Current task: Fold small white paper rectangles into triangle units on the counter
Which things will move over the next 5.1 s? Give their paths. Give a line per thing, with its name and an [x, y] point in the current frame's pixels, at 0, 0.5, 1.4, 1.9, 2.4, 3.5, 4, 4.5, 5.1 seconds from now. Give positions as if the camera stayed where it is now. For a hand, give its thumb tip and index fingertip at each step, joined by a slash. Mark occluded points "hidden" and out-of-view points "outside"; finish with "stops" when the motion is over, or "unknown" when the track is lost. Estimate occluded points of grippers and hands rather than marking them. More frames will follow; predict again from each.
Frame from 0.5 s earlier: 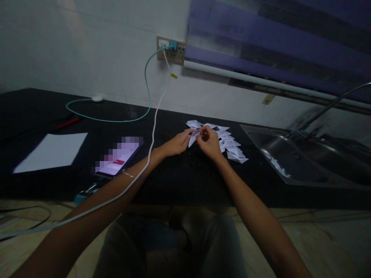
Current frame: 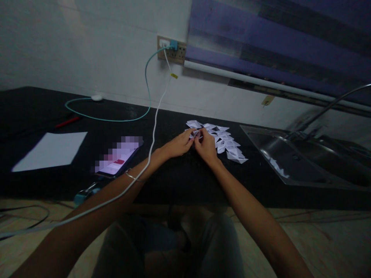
left hand: [194, 140]/[200, 133] [191, 138]/[196, 135] [193, 134]/[195, 136] [193, 132]/[195, 139] [193, 135]/[194, 141] [198, 142]/[197, 138] [194, 136]/[192, 122] [192, 132]/[192, 132] [190, 130]/[190, 133]
right hand: [196, 135]/[195, 136] [194, 136]/[192, 137] [198, 132]/[194, 128] [193, 135]/[195, 134] [195, 135]/[196, 138] [195, 133]/[195, 134] [200, 131]/[198, 128] [197, 133]/[196, 130] [196, 131]/[197, 133]

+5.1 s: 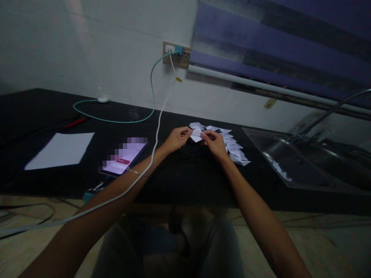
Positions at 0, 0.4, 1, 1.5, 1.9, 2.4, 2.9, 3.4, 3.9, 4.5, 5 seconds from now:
left hand: [193, 132]/[194, 136] [194, 134]/[194, 132] [194, 134]/[193, 129] [196, 136]/[193, 141] [197, 135]/[195, 141] [194, 133]/[196, 133] [195, 136]/[196, 137] [194, 139]/[198, 136] [192, 135]/[196, 132] [193, 133]/[195, 128] [190, 133]/[192, 133]

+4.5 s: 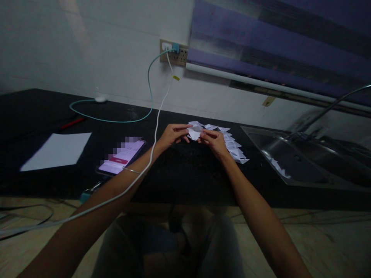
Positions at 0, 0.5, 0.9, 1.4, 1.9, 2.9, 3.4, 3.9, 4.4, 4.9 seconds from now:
folded white paper boat: [194, 134] [192, 135] [192, 140] [192, 141] [194, 138] [191, 143] [193, 141] [192, 140] [194, 138] [191, 140]
left hand: [191, 132]/[194, 126] [188, 132]/[190, 132] [196, 137]/[194, 147] [197, 139]/[194, 152] [195, 135]/[188, 150] [195, 139]/[194, 144] [195, 137]/[192, 144] [193, 137]/[190, 143] [194, 139]/[191, 144] [191, 136]/[187, 141]
right hand: [200, 134]/[198, 130] [199, 137]/[196, 133] [198, 139]/[193, 137] [195, 138]/[194, 137] [193, 141]/[194, 136] [190, 141]/[194, 143] [193, 141]/[196, 142] [191, 141]/[199, 140] [193, 140]/[195, 142] [193, 141]/[190, 142]

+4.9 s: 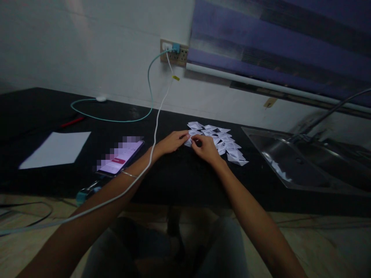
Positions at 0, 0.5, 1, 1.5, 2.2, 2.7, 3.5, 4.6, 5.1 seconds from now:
folded white paper boat: [190, 141] [193, 136] [192, 137] [192, 134] [188, 136] [190, 139] [191, 140] [190, 130] [188, 133]
left hand: [190, 136]/[186, 142] [192, 135]/[188, 138] [193, 142]/[192, 139] [193, 128]/[198, 141] [193, 137]/[194, 141] [194, 133]/[194, 147] [193, 135]/[190, 142] [194, 130]/[191, 139] [187, 122]/[188, 140]
right hand: [192, 142]/[189, 142] [194, 139]/[192, 142] [192, 142]/[192, 141] [193, 137]/[190, 135] [193, 138]/[189, 136] [193, 138]/[194, 139] [191, 138]/[192, 140] [195, 133]/[198, 134] [194, 136]/[196, 137]

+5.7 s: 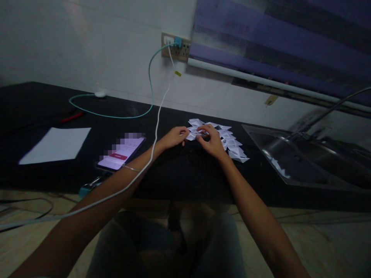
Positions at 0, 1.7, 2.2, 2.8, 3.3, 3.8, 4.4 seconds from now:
folded white paper boat: [194, 134] [196, 136] [196, 137] [199, 136] [201, 129] stops
stack of white paper sheets: [57, 144] [57, 144] [69, 141] [88, 137] [179, 153] [210, 150] [250, 180]
right hand: [197, 136]/[196, 132] [195, 139]/[194, 137] [196, 139]/[195, 138] [199, 134]/[196, 132] [190, 135]/[188, 142] [215, 143]/[219, 140] [254, 168]/[257, 174]

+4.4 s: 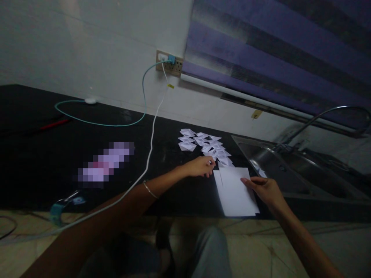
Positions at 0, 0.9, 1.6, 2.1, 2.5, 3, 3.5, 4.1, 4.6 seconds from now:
single white paper sheet: [238, 190] [199, 138] [194, 143] [191, 148] [191, 154] [188, 138] stops
left hand: [217, 168]/[215, 168] [188, 127]/[186, 130] [188, 141]/[192, 134] unknown
right hand: [242, 180]/[245, 185] [204, 132]/[205, 130] [199, 139]/[200, 135] [198, 141]/[198, 137] [196, 141]/[197, 133] [199, 135]/[197, 139] [195, 139]/[195, 143] stops

